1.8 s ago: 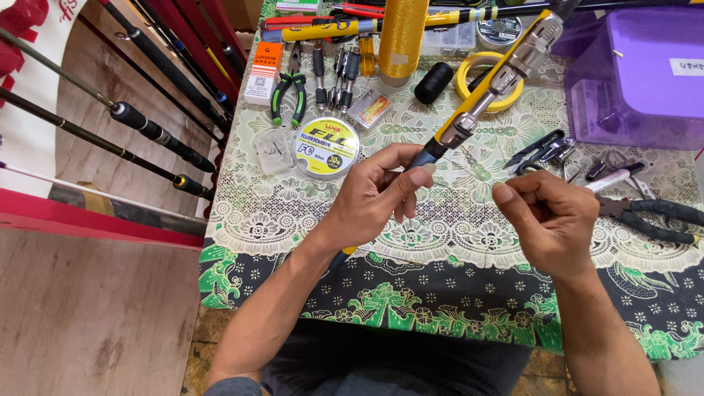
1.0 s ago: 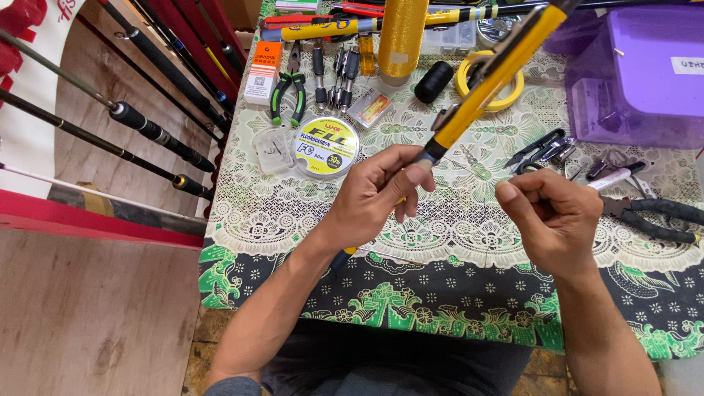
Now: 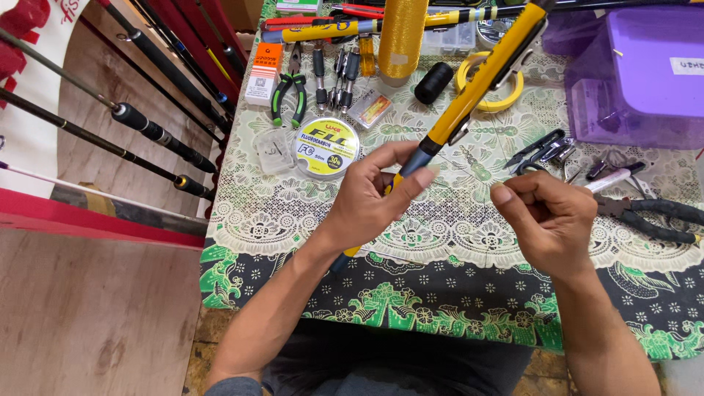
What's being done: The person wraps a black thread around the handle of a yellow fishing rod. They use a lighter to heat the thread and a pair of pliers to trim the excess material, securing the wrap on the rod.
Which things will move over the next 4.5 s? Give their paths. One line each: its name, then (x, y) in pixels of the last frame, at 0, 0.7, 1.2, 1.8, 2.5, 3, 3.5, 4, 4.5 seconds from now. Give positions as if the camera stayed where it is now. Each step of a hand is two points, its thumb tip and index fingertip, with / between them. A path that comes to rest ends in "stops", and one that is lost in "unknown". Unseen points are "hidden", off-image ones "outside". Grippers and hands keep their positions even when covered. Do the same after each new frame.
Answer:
yellow fishing rod: (451, 121) (457, 130) (465, 139) (457, 135) (452, 127) (447, 128) (447, 129) (448, 132) (458, 134)
left hand: (426, 176)/(430, 159) (427, 173)/(436, 166) (438, 189)/(434, 176) (424, 174)/(438, 163) (419, 167)/(437, 159) (413, 166)/(429, 147) (414, 167)/(428, 148) (440, 196)/(429, 158) (429, 175)/(441, 179)

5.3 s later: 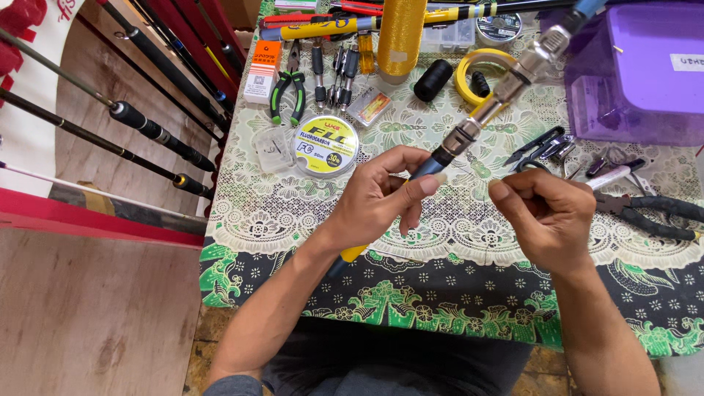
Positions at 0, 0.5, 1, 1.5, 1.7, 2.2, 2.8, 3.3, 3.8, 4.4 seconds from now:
yellow fishing rod: (462, 136) (448, 125) (451, 130) (449, 127) (452, 130) (451, 126) (460, 132) (457, 128) (462, 139) (461, 139)
left hand: (435, 184)/(436, 172) (417, 168)/(430, 163) (438, 184)/(421, 167) (425, 173)/(436, 161) (440, 186)/(422, 157) (429, 174)/(433, 159) (430, 173)/(438, 186) (428, 173)/(437, 162) (443, 192)/(434, 173) (428, 178)/(442, 170)
right hand: (494, 185)/(499, 197) (498, 185)/(502, 199) (494, 188)/(500, 203) (492, 187)/(500, 199) (491, 188)/(497, 201) (492, 188)/(496, 202) (492, 188)/(497, 202) (484, 202)/(489, 215) (494, 194)/(499, 206) (491, 192)/(495, 206)

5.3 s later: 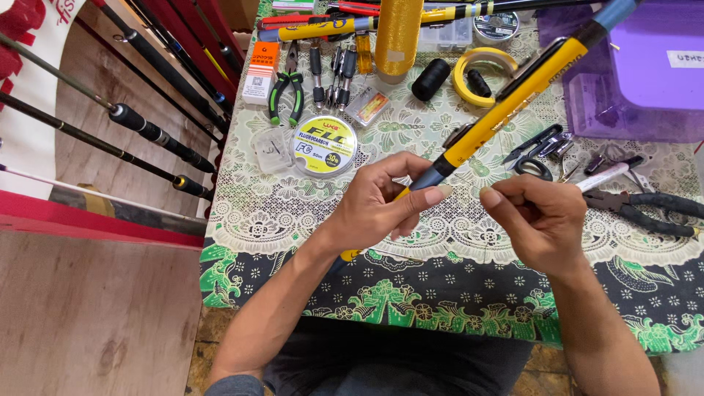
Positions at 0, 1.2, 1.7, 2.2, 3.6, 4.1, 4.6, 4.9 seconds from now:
left hand: (441, 196)/(433, 185) (428, 184)/(444, 179) (431, 187)/(448, 180) (432, 186)/(450, 179) (436, 193)/(446, 177) (445, 197)/(442, 178) (429, 184)/(438, 172) (431, 187)/(438, 173)

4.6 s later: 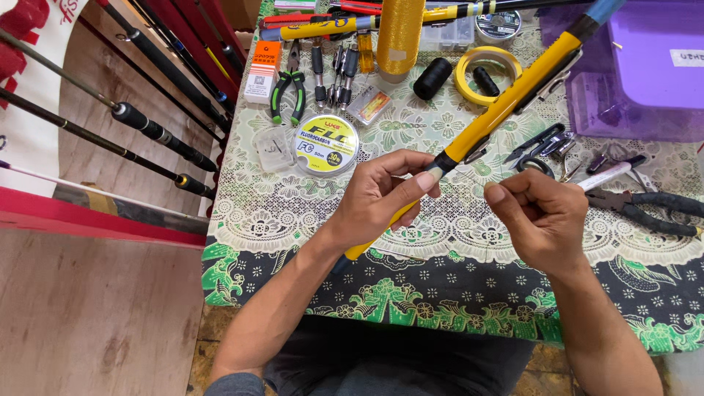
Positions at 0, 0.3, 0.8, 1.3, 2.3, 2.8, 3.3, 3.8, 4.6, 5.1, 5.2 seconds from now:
left hand: (430, 182)/(439, 170) (432, 185)/(439, 171) (449, 200)/(434, 172) (435, 184)/(445, 166) (433, 185)/(447, 167) (433, 186)/(448, 176) (451, 197)/(434, 179) (443, 186)/(442, 167) (432, 184)/(447, 174) stops

